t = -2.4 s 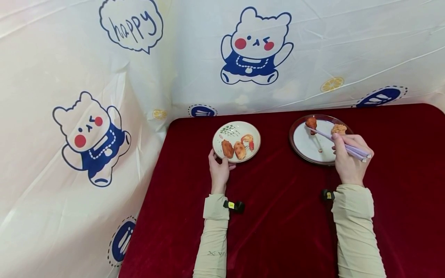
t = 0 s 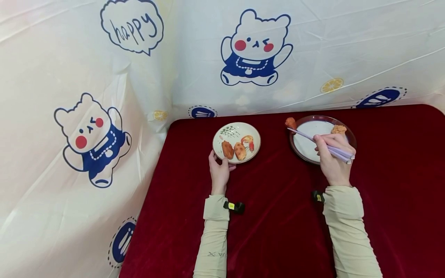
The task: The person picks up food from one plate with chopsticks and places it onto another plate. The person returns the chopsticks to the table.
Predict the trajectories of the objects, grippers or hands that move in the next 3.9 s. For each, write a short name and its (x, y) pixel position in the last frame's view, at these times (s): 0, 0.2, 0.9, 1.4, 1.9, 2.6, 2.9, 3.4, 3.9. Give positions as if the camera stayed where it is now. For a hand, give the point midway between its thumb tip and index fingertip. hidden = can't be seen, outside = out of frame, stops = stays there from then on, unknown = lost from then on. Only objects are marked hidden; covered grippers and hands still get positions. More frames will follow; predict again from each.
purple chopsticks: (321, 144) (318, 145) (300, 148) (293, 150) (282, 150) (260, 146) (256, 145) (245, 144) (241, 146)
dark brown chicken drumstick: (291, 124) (288, 124) (271, 128) (263, 131) (254, 133) (239, 134) (238, 134) (230, 133) (227, 134)
right hand: (310, 138) (308, 138) (289, 143) (281, 145) (271, 147) (249, 144) (245, 143) (235, 142) (230, 145)

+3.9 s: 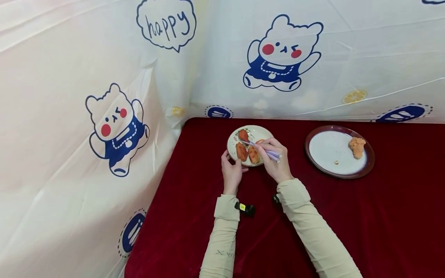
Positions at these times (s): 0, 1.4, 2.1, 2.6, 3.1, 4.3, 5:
purple chopsticks: (260, 149) (261, 150) (269, 149) (297, 150) (347, 152) (402, 165) (409, 169)
right hand: (249, 147) (251, 147) (257, 146) (285, 143) (338, 142) (394, 151) (399, 155)

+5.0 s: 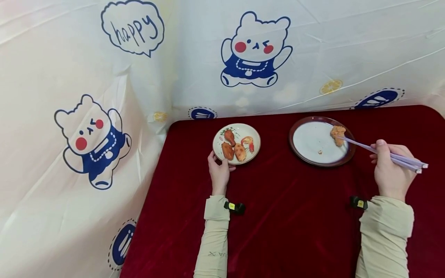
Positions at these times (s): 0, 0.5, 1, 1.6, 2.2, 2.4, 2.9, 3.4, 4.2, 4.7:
purple chopsticks: (382, 154) (381, 154) (381, 154) (373, 152) (370, 152) (369, 152) (367, 152) (367, 152) stops
right hand: (373, 141) (371, 142) (372, 142) (365, 142) (361, 141) (360, 141) (356, 143) (357, 143) (360, 141) (362, 140)

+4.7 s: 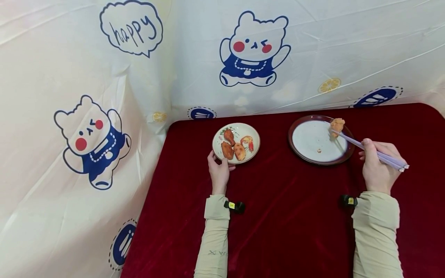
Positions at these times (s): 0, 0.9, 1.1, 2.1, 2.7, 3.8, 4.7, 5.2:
purple chopsticks: (369, 149) (368, 149) (365, 148) (353, 146) (346, 143) (316, 143) (284, 146) (275, 147)
golden fried chicken drumstick: (337, 127) (334, 124) (331, 124) (318, 123) (310, 118) (283, 121) (254, 128) (247, 131)
right hand: (361, 138) (359, 138) (356, 138) (343, 137) (335, 134) (306, 135) (273, 142) (264, 142)

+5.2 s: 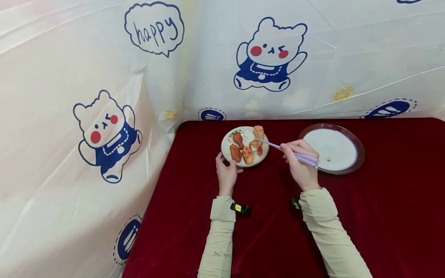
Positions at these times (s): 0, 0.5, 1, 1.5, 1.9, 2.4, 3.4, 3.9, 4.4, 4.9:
purple chopsticks: (286, 151) (277, 150) (269, 148) (265, 147) (264, 147) (266, 148) (267, 149) (268, 148) (272, 148) (285, 153)
golden fried chicken drumstick: (259, 134) (253, 135) (249, 136) (247, 135) (246, 136) (249, 136) stops
right hand: (276, 147) (266, 146) (258, 144) (254, 144) (254, 144) (255, 144) (256, 144) (257, 144) (260, 144) (272, 150)

